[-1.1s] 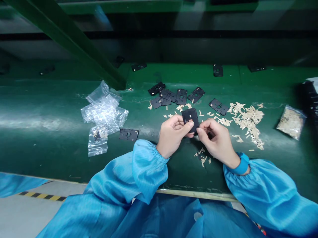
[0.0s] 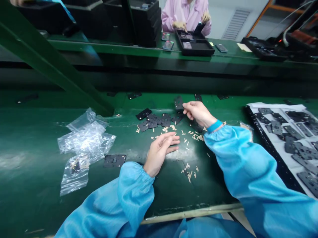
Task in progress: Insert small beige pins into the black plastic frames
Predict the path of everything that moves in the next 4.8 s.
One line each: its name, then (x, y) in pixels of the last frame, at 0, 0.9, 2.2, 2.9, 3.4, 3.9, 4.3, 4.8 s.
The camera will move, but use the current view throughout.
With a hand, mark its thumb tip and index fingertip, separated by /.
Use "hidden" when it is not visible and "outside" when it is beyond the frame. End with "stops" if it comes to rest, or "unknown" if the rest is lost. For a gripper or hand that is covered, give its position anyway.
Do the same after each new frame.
black plastic frame: (179, 104) (172, 142) (168, 139) stops
left hand: (173, 136)/(175, 133) (176, 138)/(173, 138) (179, 142)/(174, 139) (178, 142)/(173, 140) (176, 142)/(171, 138) (175, 144)/(171, 138) (172, 139)/(169, 138) (177, 142)/(172, 141)
right hand: (184, 104)/(186, 111) (186, 155)/(185, 154) (178, 136)/(178, 133) (178, 144)/(180, 143) (178, 145)/(180, 146) (177, 145)/(180, 146) (180, 144)/(181, 144) (181, 144)/(181, 141)

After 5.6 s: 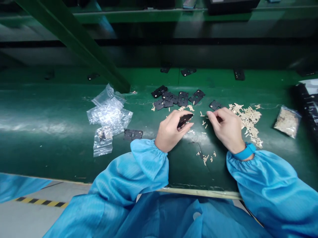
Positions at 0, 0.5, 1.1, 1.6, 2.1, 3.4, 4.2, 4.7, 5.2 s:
black plastic frame: (185, 120) (185, 125) (188, 120) (190, 120) (190, 120) (190, 120) (189, 119) (191, 120) (192, 121)
small beige pin: (206, 117) (196, 130) (198, 126) (197, 128) (196, 129) (196, 127) hidden hidden hidden
left hand: (191, 123)/(189, 114) (198, 134)/(192, 119) (189, 117)/(191, 116) (193, 122)/(187, 121) (192, 123)/(188, 121) (194, 122)/(187, 121) (192, 120)/(184, 120) (193, 120)/(186, 120) (194, 120)/(188, 121)
right hand: (211, 113)/(211, 119) (198, 130)/(202, 138) (199, 125)/(202, 128) (198, 129)/(203, 132) (197, 130)/(202, 133) (198, 127)/(201, 130) (199, 125)/(203, 128) (199, 125)/(202, 129) (200, 126)/(201, 130)

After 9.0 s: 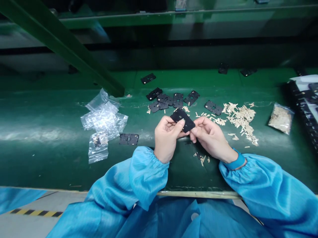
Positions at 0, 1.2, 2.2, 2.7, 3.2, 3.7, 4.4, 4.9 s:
black plastic frame: (183, 120) (184, 120) (231, 78) stops
black plastic frame: (223, 69) (223, 69) (223, 69) (227, 83) (231, 97) (201, 136) (191, 127) (200, 138)
right hand: (193, 128)/(194, 127) (194, 129)/(194, 126) (226, 84)/(224, 84) unknown

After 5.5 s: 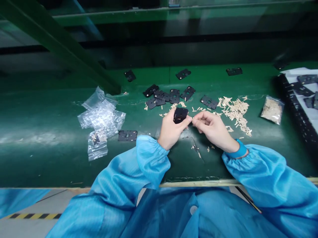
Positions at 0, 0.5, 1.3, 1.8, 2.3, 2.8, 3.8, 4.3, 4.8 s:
black plastic frame: (180, 115) (185, 119) (181, 116) (183, 117) (183, 117) (182, 116) (187, 116) (189, 117) (189, 117)
small beige pin: hidden hidden hidden hidden hidden (203, 117) (200, 120) (196, 123) (196, 123)
right hand: (191, 121)/(194, 123) (194, 121)/(197, 123) (198, 126)/(198, 125) (197, 125)/(197, 126) (197, 124)/(194, 124) (207, 113)/(206, 117) (199, 124)/(204, 124) (198, 125)/(202, 126) (196, 125)/(201, 127)

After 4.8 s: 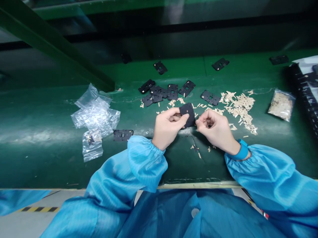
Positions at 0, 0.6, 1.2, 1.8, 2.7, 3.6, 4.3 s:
right hand: (196, 123)/(201, 125) (194, 122)/(200, 123) (197, 120)/(199, 120) (199, 120)/(202, 123) (200, 121)/(203, 127) (197, 125)/(198, 121) (193, 123)/(196, 121)

